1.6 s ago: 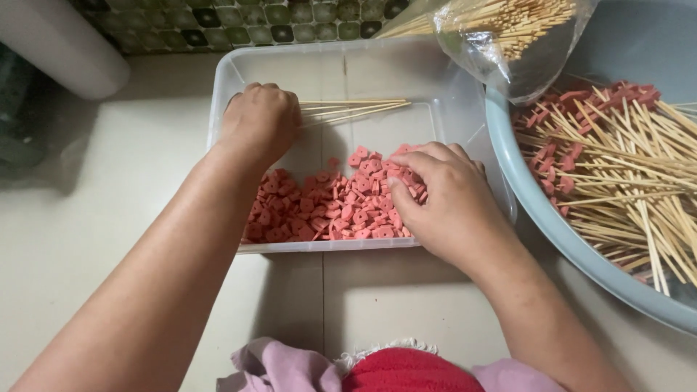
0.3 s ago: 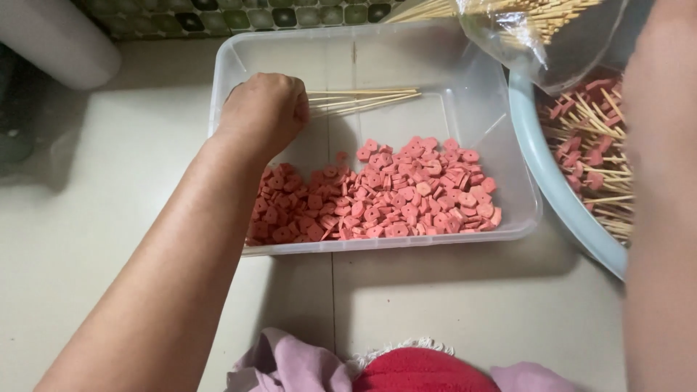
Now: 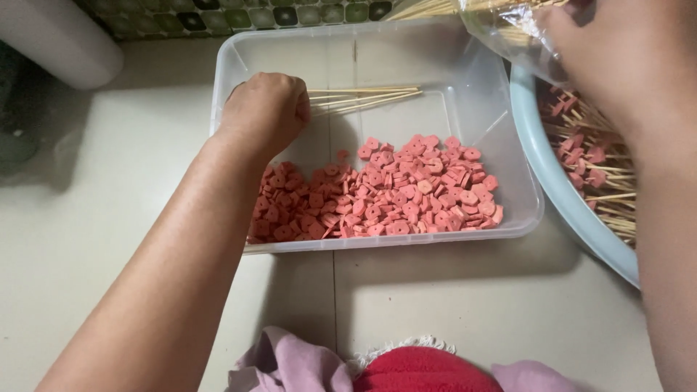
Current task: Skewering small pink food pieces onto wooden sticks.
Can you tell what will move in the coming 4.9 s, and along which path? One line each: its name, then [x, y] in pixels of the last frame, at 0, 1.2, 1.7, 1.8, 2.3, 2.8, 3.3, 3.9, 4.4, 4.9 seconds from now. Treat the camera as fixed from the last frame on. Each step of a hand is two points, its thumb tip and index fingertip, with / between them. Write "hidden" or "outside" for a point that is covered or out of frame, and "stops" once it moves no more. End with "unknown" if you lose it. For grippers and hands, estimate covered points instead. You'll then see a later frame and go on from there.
wooden skewer: hidden hidden hidden hidden outside [495, 143] [464, 220] [431, 200] [415, 155] [411, 160]
left hand: [279, 112]/[300, 122] [283, 112]/[298, 122] [294, 103]/[305, 108] [306, 94]/[313, 89] [332, 151]/[335, 143] [361, 184]/[345, 119] [359, 194]/[366, 193] [241, 237]/[226, 185] [252, 202]/[267, 193] [321, 184]/[325, 167]

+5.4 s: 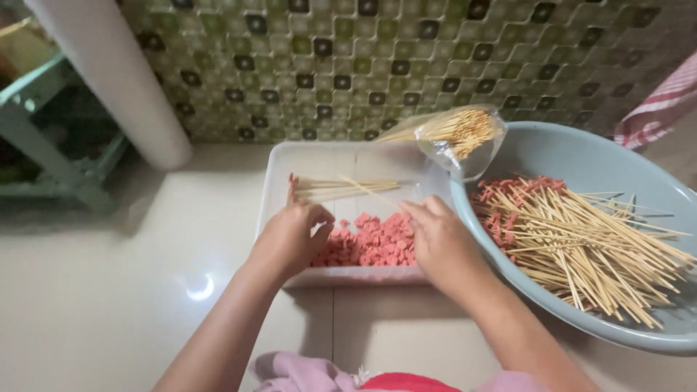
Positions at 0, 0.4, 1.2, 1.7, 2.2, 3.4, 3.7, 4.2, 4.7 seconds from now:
wooden skewer: [383, 199] [372, 200] [383, 208] [374, 192] [375, 202] [377, 207] [377, 208] [350, 192] hidden
small pink food slice: hidden hidden hidden [329, 218] [324, 182] [332, 189] [333, 190] hidden hidden
left hand: [328, 228]/[330, 222] [324, 232]/[328, 227] [332, 250]/[327, 245] [327, 216]/[328, 219] [326, 185]/[324, 185] [330, 197]/[333, 183] [330, 207]/[330, 177] [314, 199]/[311, 195] [306, 189]/[308, 187]
right hand: [418, 224]/[398, 209] [404, 215]/[383, 204] [401, 216]/[384, 208] [406, 212]/[395, 201] [402, 215]/[390, 210] [402, 219]/[389, 211] [403, 220]/[391, 212] [397, 218]/[395, 199] [396, 222]/[394, 208]

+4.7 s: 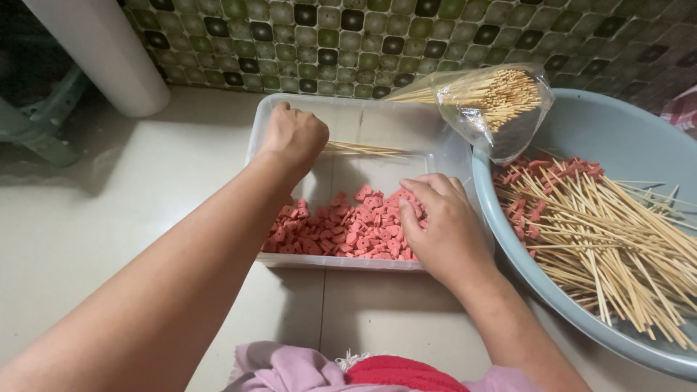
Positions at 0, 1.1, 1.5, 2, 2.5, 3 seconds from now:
wooden skewer: hidden hidden hidden [559, 62] [543, 71] [461, 138]
small pink food slice: hidden hidden hidden hidden [325, 177] [330, 159]
left hand: [301, 150]/[304, 148] [299, 215]/[341, 208] [299, 212]/[337, 206] [323, 201]/[341, 202] [315, 184]/[341, 176] [349, 161]/[359, 154]
right hand: [404, 202]/[403, 185] [481, 128]/[500, 142] [517, 135]/[502, 140] [599, 20]/[616, 21] [692, 103]/[649, 79] [596, 99]/[604, 116]

